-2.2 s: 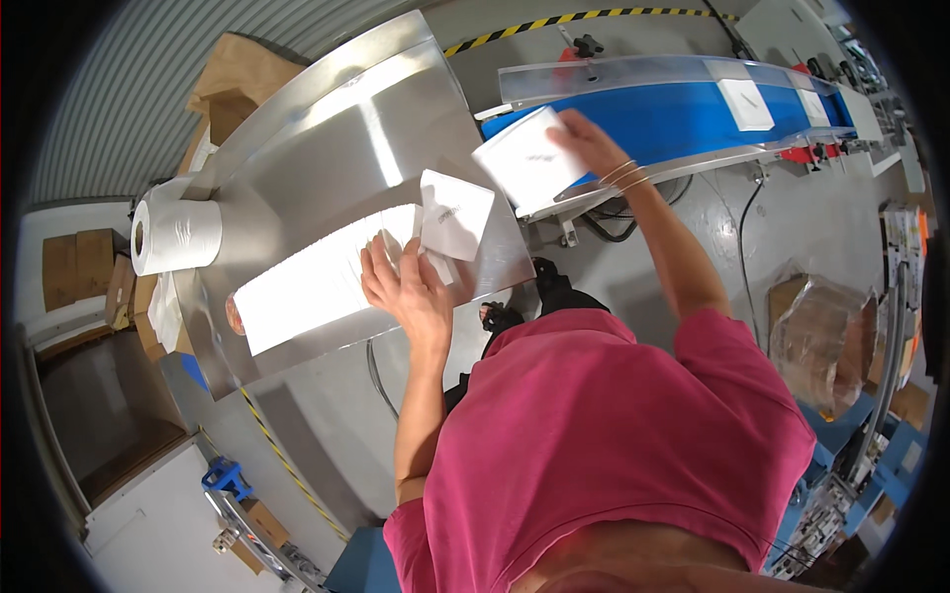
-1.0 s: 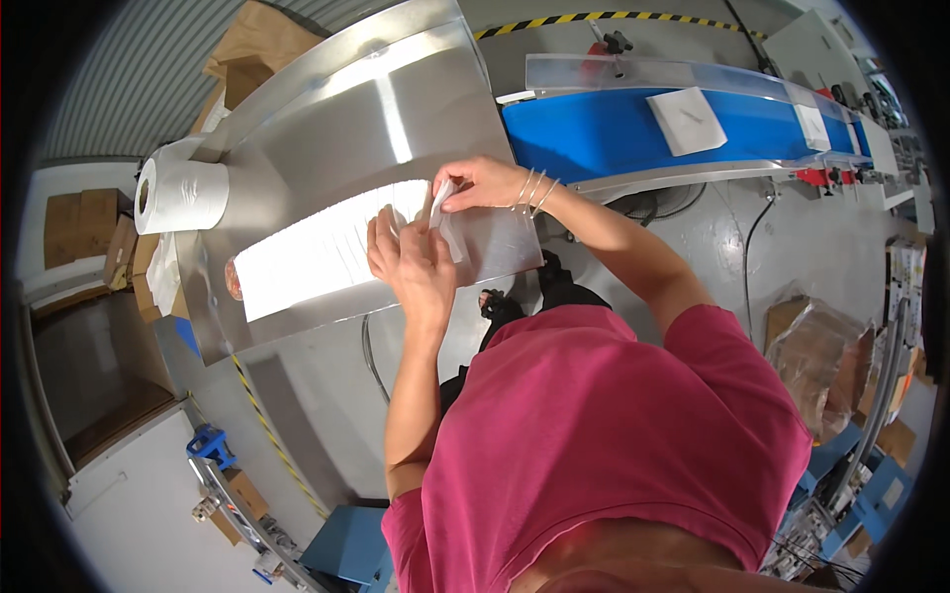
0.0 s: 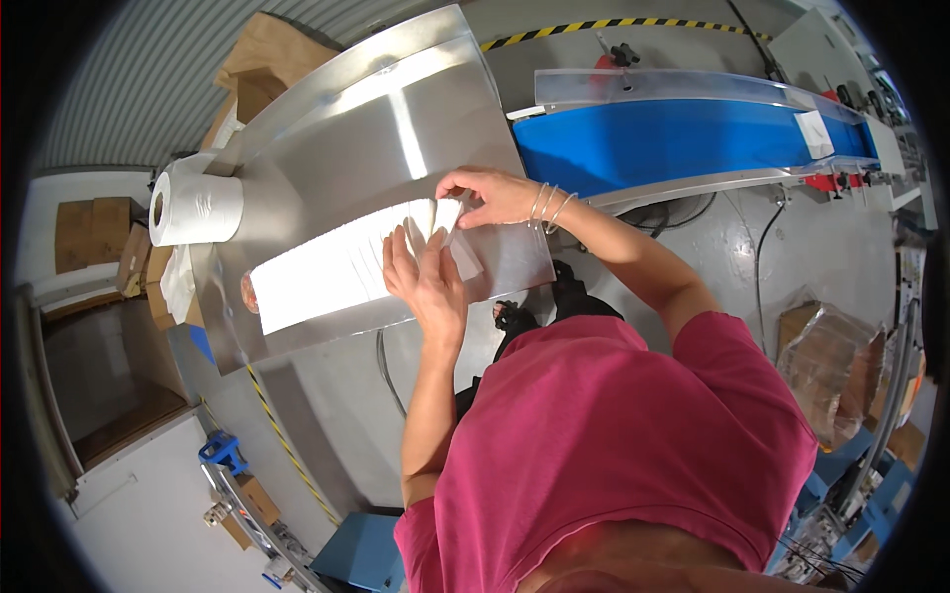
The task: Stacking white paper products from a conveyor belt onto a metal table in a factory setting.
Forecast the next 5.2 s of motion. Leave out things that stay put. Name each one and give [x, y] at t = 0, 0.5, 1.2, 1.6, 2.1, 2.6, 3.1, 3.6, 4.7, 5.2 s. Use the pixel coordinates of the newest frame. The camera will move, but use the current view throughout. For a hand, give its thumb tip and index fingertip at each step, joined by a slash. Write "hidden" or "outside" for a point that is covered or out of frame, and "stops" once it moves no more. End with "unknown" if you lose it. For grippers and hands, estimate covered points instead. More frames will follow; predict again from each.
white napkin bundle: [451, 230] [580, 145] [732, 129] [732, 129] [732, 129] [732, 129] hidden hidden hidden hidden
white napkin bundle: hidden hidden [484, 204] [794, 130] [794, 130] [794, 130] [794, 130] [794, 130] hidden hidden
white napkin bundle: hidden hidden hidden [425, 240] [539, 155] [811, 152] [811, 152] [811, 152] [811, 152] hidden
white napkin bundle: hidden hidden hidden hidden hidden [396, 251] [591, 139] [838, 156] stops
white napkin bundle: hidden hidden hidden hidden hidden hidden hidden [435, 239] [759, 185] [759, 185]
white napkin bundle: hidden hidden hidden hidden hidden hidden hidden hidden [526, 161] [787, 129]
left hand: [444, 253]/[436, 233] [431, 252]/[414, 231] [416, 258]/[396, 235] [415, 261]/[408, 238] [407, 257]/[388, 237] [413, 260]/[403, 236] [397, 263]/[387, 241] [392, 261]/[368, 243] [381, 262]/[364, 244] [384, 267]/[371, 246]
right hand: [463, 224]/[441, 199] [590, 125]/[609, 126] [501, 171]/[512, 167] [518, 171]/[512, 139] [559, 151]/[571, 135] [438, 235]/[414, 207] [607, 123]/[630, 102] [459, 194]/[469, 177] [570, 132]/[577, 125] [415, 241]/[393, 210]

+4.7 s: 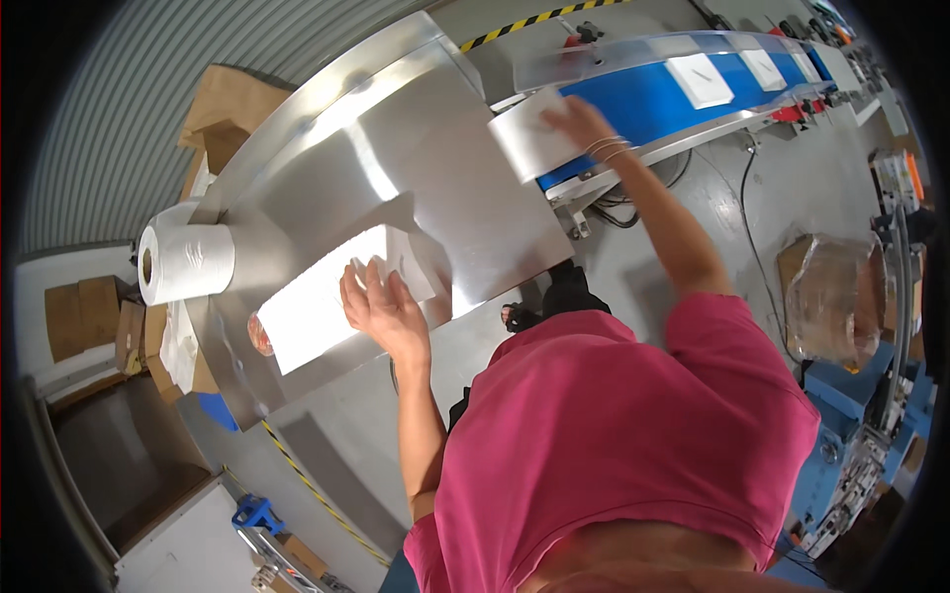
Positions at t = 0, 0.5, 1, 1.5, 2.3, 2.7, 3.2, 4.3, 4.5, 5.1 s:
white napkin bundle: [534, 136] [772, 52] [772, 52] [772, 52] [772, 52] hidden hidden hidden hidden hidden
white napkin bundle: hidden [402, 306] [562, 118] [732, 56] [732, 56] [732, 56] [732, 56] hidden hidden hidden
white napkin bundle: hidden hidden hidden [398, 252] [637, 93] [637, 93] [637, 93] [637, 93] hidden hidden
white napkin bundle: hidden hidden hidden hidden [396, 266] [518, 148] [743, 55] stops
white napkin bundle: hidden hidden hidden hidden hidden hidden [335, 268] [623, 73] stops
white napkin bundle: hidden hidden hidden hidden hidden hidden hidden [308, 255] [480, 150] [648, 43]
left hand: [398, 272]/[378, 255] [402, 276]/[385, 256] [387, 285]/[371, 264] [386, 288]/[362, 273] [384, 292]/[374, 273] [364, 299]/[346, 285] [378, 294]/[364, 279] [355, 300]/[330, 289] stops
right hand: [554, 115]/[558, 109] [427, 245]/[399, 218] [559, 103]/[578, 84] [413, 252]/[389, 230] [416, 259]/[385, 232] [518, 127]/[530, 128] [402, 257]/[374, 235] [407, 231]/[406, 209] [534, 117]/[539, 112] [382, 266]/[374, 243]

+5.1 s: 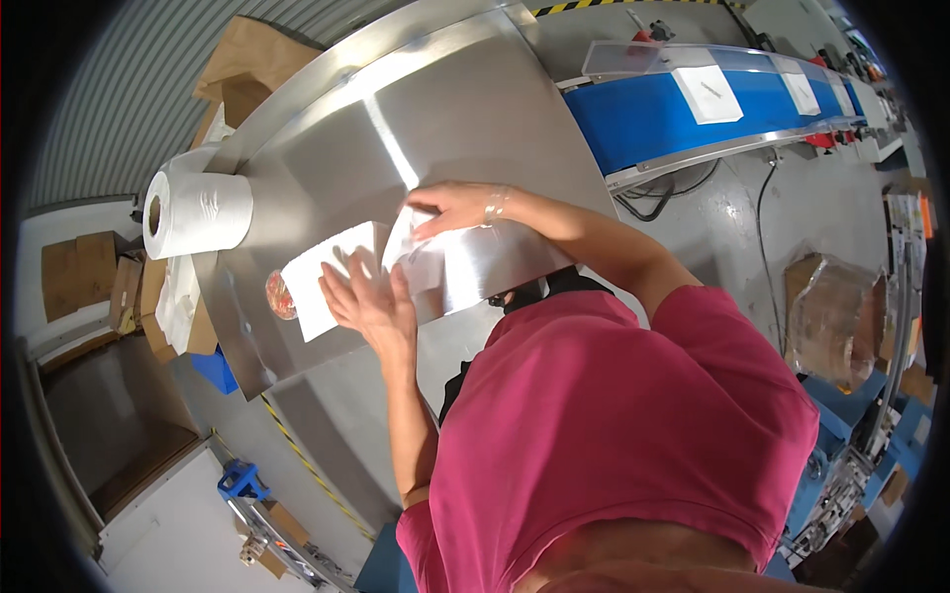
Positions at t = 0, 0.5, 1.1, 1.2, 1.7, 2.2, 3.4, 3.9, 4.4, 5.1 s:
white napkin bundle: [414, 245] [612, 107] [729, 89] [729, 89] [729, 89] [729, 89] [729, 89] hidden hidden hidden
white napkin bundle: hidden hidden [464, 203] [539, 143] [680, 98] [680, 98] [680, 98] [680, 98] hidden hidden
white napkin bundle: hidden hidden hidden hidden [392, 261] [558, 133] [838, 104] stops
white napkin bundle: hidden hidden hidden hidden hidden hidden [589, 125] [782, 98] stops
white napkin bundle: hidden hidden hidden hidden hidden hidden hidden [371, 269] [587, 126] [665, 101]
left hand: [387, 274]/[361, 256] [374, 281]/[362, 260] [365, 288]/[346, 272] [364, 292]/[348, 273] [374, 286]/[368, 269] [358, 292]/[343, 274] [345, 293]/[329, 273] [360, 287]/[342, 269] [335, 303]/[318, 285] [345, 290]/[311, 278]
right hand: [422, 234]/[412, 210] [600, 93]/[620, 68] [465, 177]/[465, 160] [557, 121]/[545, 118] [419, 240]/[390, 209] [565, 113]/[568, 110] [592, 102]/[609, 91] [390, 259]/[365, 232] [570, 122]/[577, 102] [368, 266]/[352, 241]

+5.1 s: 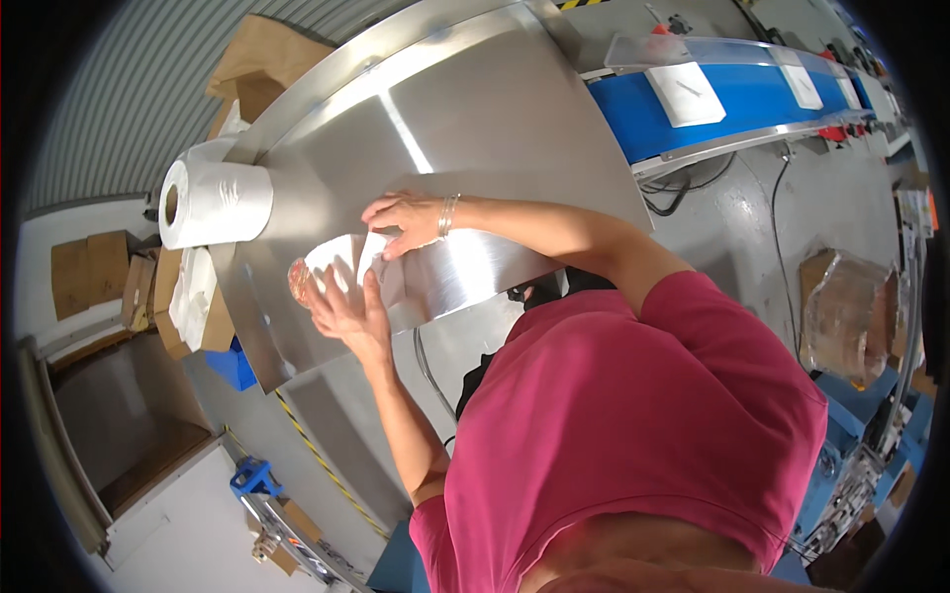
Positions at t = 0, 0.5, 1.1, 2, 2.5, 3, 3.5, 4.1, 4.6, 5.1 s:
white napkin bundle: [377, 259] [578, 139] [831, 85] [831, 85] [831, 85] [831, 85] [831, 85] hidden hidden hidden
white napkin bundle: hidden hidden hidden [529, 161] [708, 89] [734, 85] [734, 85] [734, 85] hidden hidden
white napkin bundle: hidden hidden hidden hidden [585, 169] [596, 172] [618, 147] [748, 83] [748, 83] hidden
white napkin bundle: hidden hidden hidden [340, 259] [534, 178] [539, 173] [548, 173] [576, 157] [647, 106] [808, 87]
left hand: [368, 278]/[334, 266] [348, 291]/[332, 274] [353, 291]/[338, 272] [347, 277]/[323, 272] [525, 212]/[505, 185] [526, 213]/[523, 187] [521, 208]/[511, 192] [528, 186]/[520, 170] [552, 191]/[542, 178] [566, 193]/[564, 188]
right hand: [392, 255]/[375, 230] [583, 120]/[587, 115] [570, 108]/[573, 74] [527, 143]/[531, 124] [707, 78]/[724, 67] [578, 184]/[558, 149] [597, 143]/[590, 127] [606, 171]/[584, 105] [665, 81]/[663, 80] [731, 118]/[754, 108]

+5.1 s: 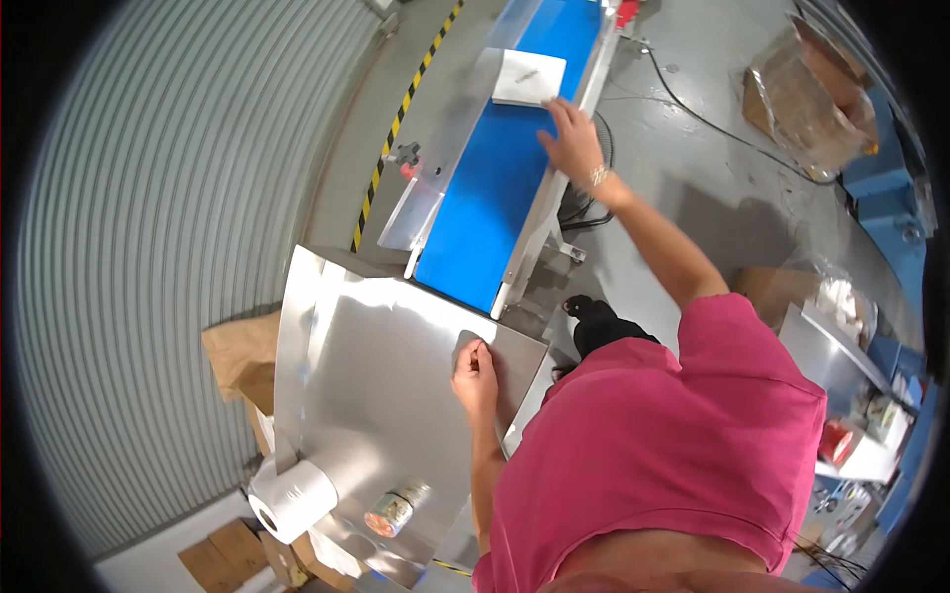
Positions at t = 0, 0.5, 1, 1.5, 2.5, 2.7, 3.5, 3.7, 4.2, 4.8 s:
long stack of white napkins: hidden [867, 457] [867, 457] [867, 457] [859, 459] [860, 460] [861, 458] [861, 457] [862, 455] [857, 441]
red can: hidden [832, 426] [832, 426] [830, 422] [858, 388] stops
left hand: [485, 348]/[482, 344] [485, 339]/[487, 342] [459, 308]/[463, 306] [773, 350]/[776, 337] [813, 443]/[826, 416] [817, 438]/[827, 412] unknown
right hand: [540, 137]/[543, 106] [570, 374]/[563, 363] [678, 423]/[677, 413] [834, 437]/[846, 431] [842, 472]/[851, 466] [861, 469]/[865, 466] [863, 467]/[870, 465] [863, 466]/[869, 463] [868, 458]/[866, 448] [863, 460]/[873, 440]

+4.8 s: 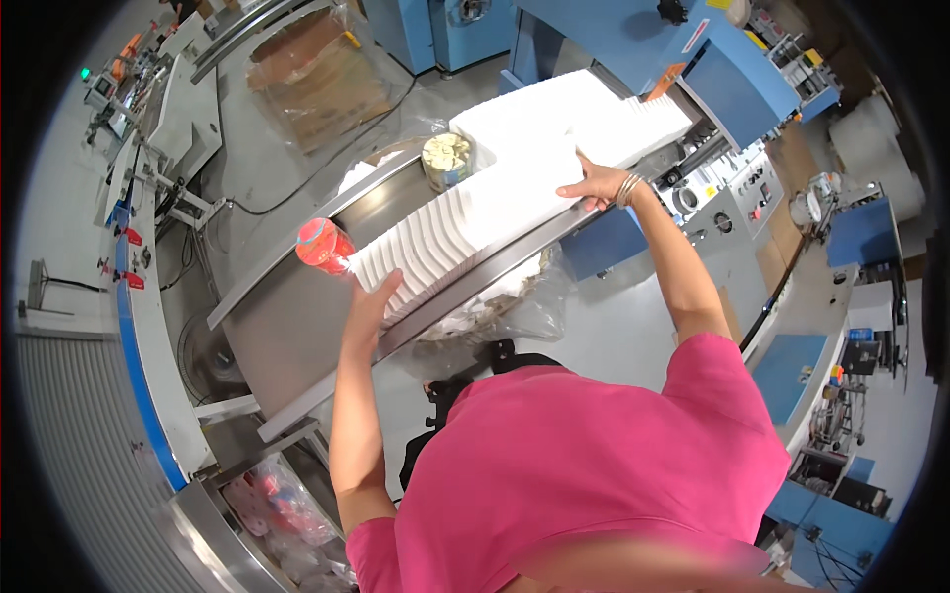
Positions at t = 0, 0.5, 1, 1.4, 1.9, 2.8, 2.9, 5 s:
long stack of white napkins: [468, 222] [343, 289] [340, 286] [358, 274] [372, 267] [337, 299] [333, 304] [227, 573]
red can: [325, 246] [325, 246] [325, 246] [304, 235] [510, 178] [520, 185] [520, 185] hidden
left hand: [394, 277]/[376, 257] [285, 361]/[274, 348] [299, 343]/[277, 333] [295, 344]/[276, 333] [291, 344]/[279, 332] [276, 355]/[270, 345] [271, 358]/[267, 348] [271, 590]/[292, 583]
right hand: [557, 193]/[573, 157] [409, 259]/[426, 200] [380, 219]/[390, 173] [304, 262]/[306, 217] [497, 197]/[524, 157] [408, 243]/[450, 218] [408, 247]/[449, 225] [206, 553]/[199, 541]

